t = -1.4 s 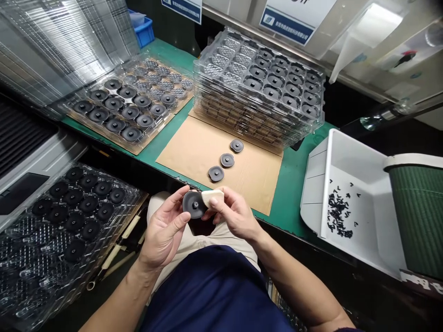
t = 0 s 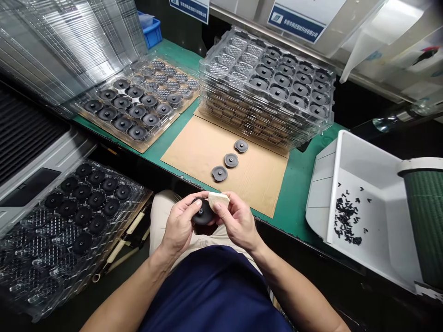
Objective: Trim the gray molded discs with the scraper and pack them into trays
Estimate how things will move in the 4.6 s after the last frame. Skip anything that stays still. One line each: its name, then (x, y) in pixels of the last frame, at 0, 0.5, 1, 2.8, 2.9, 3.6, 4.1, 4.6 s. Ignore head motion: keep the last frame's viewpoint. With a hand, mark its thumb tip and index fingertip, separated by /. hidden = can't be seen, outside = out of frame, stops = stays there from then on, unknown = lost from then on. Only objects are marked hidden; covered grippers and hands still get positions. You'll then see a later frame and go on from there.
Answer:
cream-colored scraper: (219, 200) (222, 198) (223, 196) hidden (250, 183) (243, 191) (227, 203) (206, 208)
gray molded disc: (203, 211) (206, 211) (209, 212) (63, 238) stops
gray molded disc: (219, 173) (219, 173) (219, 173) (219, 173) (219, 173) (222, 196) (214, 207) (188, 214)
left hand: (204, 200)/(208, 191) (216, 210)/(206, 185) (209, 202)/(211, 194) (119, 202)/(119, 199) (153, 192)/(156, 185) (225, 204)/(229, 178) (216, 220)/(211, 189) (192, 225)/(187, 195)

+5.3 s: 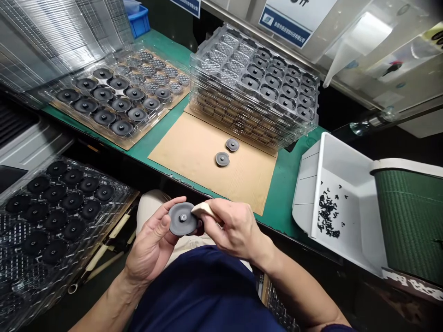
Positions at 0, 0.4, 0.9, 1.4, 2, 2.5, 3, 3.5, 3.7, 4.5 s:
cream-colored scraper: (203, 209) (197, 233) (201, 219) (199, 221) (201, 214) (187, 236) (196, 219) (200, 219) (190, 224) (193, 207)
gray molded disc: (183, 219) (184, 224) (184, 221) (181, 212) (191, 227) (192, 237) (178, 211) (185, 220) (186, 232) (177, 210)
left hand: (170, 213)/(181, 198) (175, 211)/(188, 205) (173, 212)/(186, 201) (171, 208)/(181, 194) (182, 213)/(198, 207) (188, 212)/(204, 219) (165, 202)/(177, 192) (175, 208)/(189, 200) (181, 210)/(198, 209) (164, 210)/(171, 190)
right hand: (204, 225)/(210, 234) (203, 231)/(210, 238) (203, 225)/(207, 230) (204, 225)/(208, 231) (205, 226)/(206, 223) (206, 227)/(201, 225) (204, 223)/(208, 228) (205, 225)/(209, 228) (197, 231)/(201, 226) (199, 218)/(203, 224)

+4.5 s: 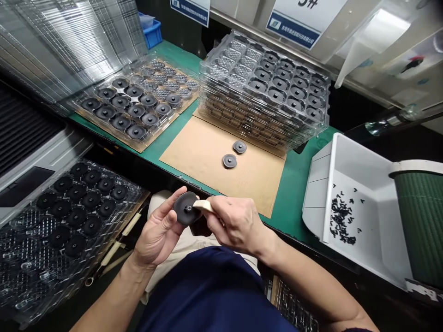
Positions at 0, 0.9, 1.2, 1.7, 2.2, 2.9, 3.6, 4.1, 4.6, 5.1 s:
cream-colored scraper: (203, 206) (191, 217) (194, 220) (199, 218) (206, 211) (205, 220) (201, 234) (207, 224) (202, 222) (204, 210)
gray molded disc: (188, 208) (184, 204) (181, 206) (186, 205) (186, 210) (189, 219) (189, 221) (190, 221) (194, 232) (194, 218)
left hand: (176, 208)/(182, 189) (185, 220)/(171, 187) (181, 219)/(168, 188) (182, 217)/(173, 188) (178, 216)/(179, 190) (176, 216)/(188, 197) (181, 207)/(194, 202) (184, 207)/(196, 200) (188, 214)/(201, 218) (185, 209)/(194, 201)
right hand: (208, 216)/(212, 222) (198, 223)/(209, 231) (201, 224)/(213, 231) (207, 219)/(217, 227) (211, 220)/(221, 228) (212, 231)/(221, 238) (210, 234)/(220, 239) (213, 227)/(222, 233) (206, 229)/(213, 230) (206, 221)/(213, 223)

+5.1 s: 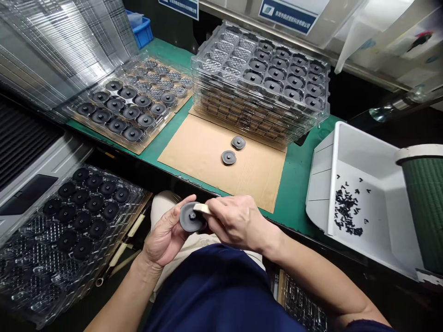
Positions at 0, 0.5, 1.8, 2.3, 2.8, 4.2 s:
cream-colored scraper: (202, 208) (203, 205) (233, 176) (233, 176) (233, 175) (211, 168)
gray molded disc: (192, 217) (184, 207) (186, 212) (196, 211) (193, 209) (141, 119)
left hand: (183, 208)/(193, 200) (181, 216)/(175, 190) (188, 201)/(190, 197) (188, 223)/(183, 228) (187, 221)/(194, 225) (132, 119)/(131, 113)
right hand: (205, 220)/(212, 221) (206, 209)/(213, 214) (233, 179)/(237, 182) (233, 179)/(237, 182) (233, 179)/(237, 182) (212, 169)/(214, 171)

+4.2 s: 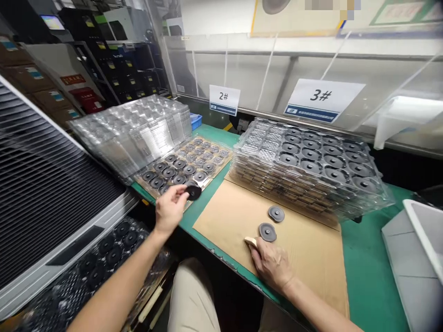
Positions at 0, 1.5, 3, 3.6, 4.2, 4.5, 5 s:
cream-colored scraper: (251, 243) (249, 239) outside outside outside outside outside
gray molded disc: (193, 193) (201, 160) stops
gray molded disc: (267, 232) (267, 232) (261, 331) outside outside outside (247, 306)
left hand: (187, 193)/(186, 187) (250, 210)/(246, 207) outside/(260, 296) (268, 326)/(266, 302) (258, 313)/(266, 306) (260, 319)/(266, 303) (242, 292)/(251, 283)
right hand: (252, 245)/(254, 246) (251, 243)/(253, 245) outside outside outside outside outside

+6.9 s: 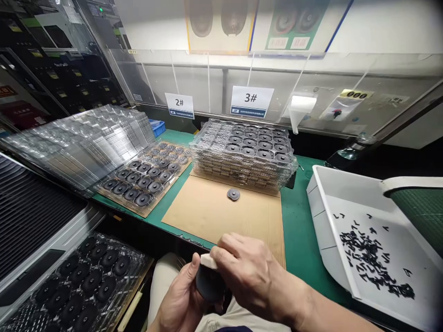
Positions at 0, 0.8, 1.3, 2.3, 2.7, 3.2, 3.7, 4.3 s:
cream-colored scraper: (208, 261) (220, 253) (227, 263) (201, 275) (216, 256) (220, 253) (223, 259) (218, 285)
gray molded disc: (210, 281) (212, 267) (214, 274) (210, 284) (199, 260) (202, 265) (207, 270) (205, 277)
left hand: (201, 252)/(212, 266) (200, 252)/(213, 246) (205, 253)/(218, 255) (201, 259)/(213, 260) (194, 269)/(188, 242) (192, 272)/(194, 245) (194, 265)/(203, 247) (197, 262)/(206, 255)
right hand: (224, 258)/(225, 269) (228, 262)/(233, 267) (232, 265)/(235, 270) (213, 273)/(211, 269) (216, 271)/(225, 282) (222, 273)/(226, 283) (227, 277)/(230, 283) (225, 283)/(229, 287)

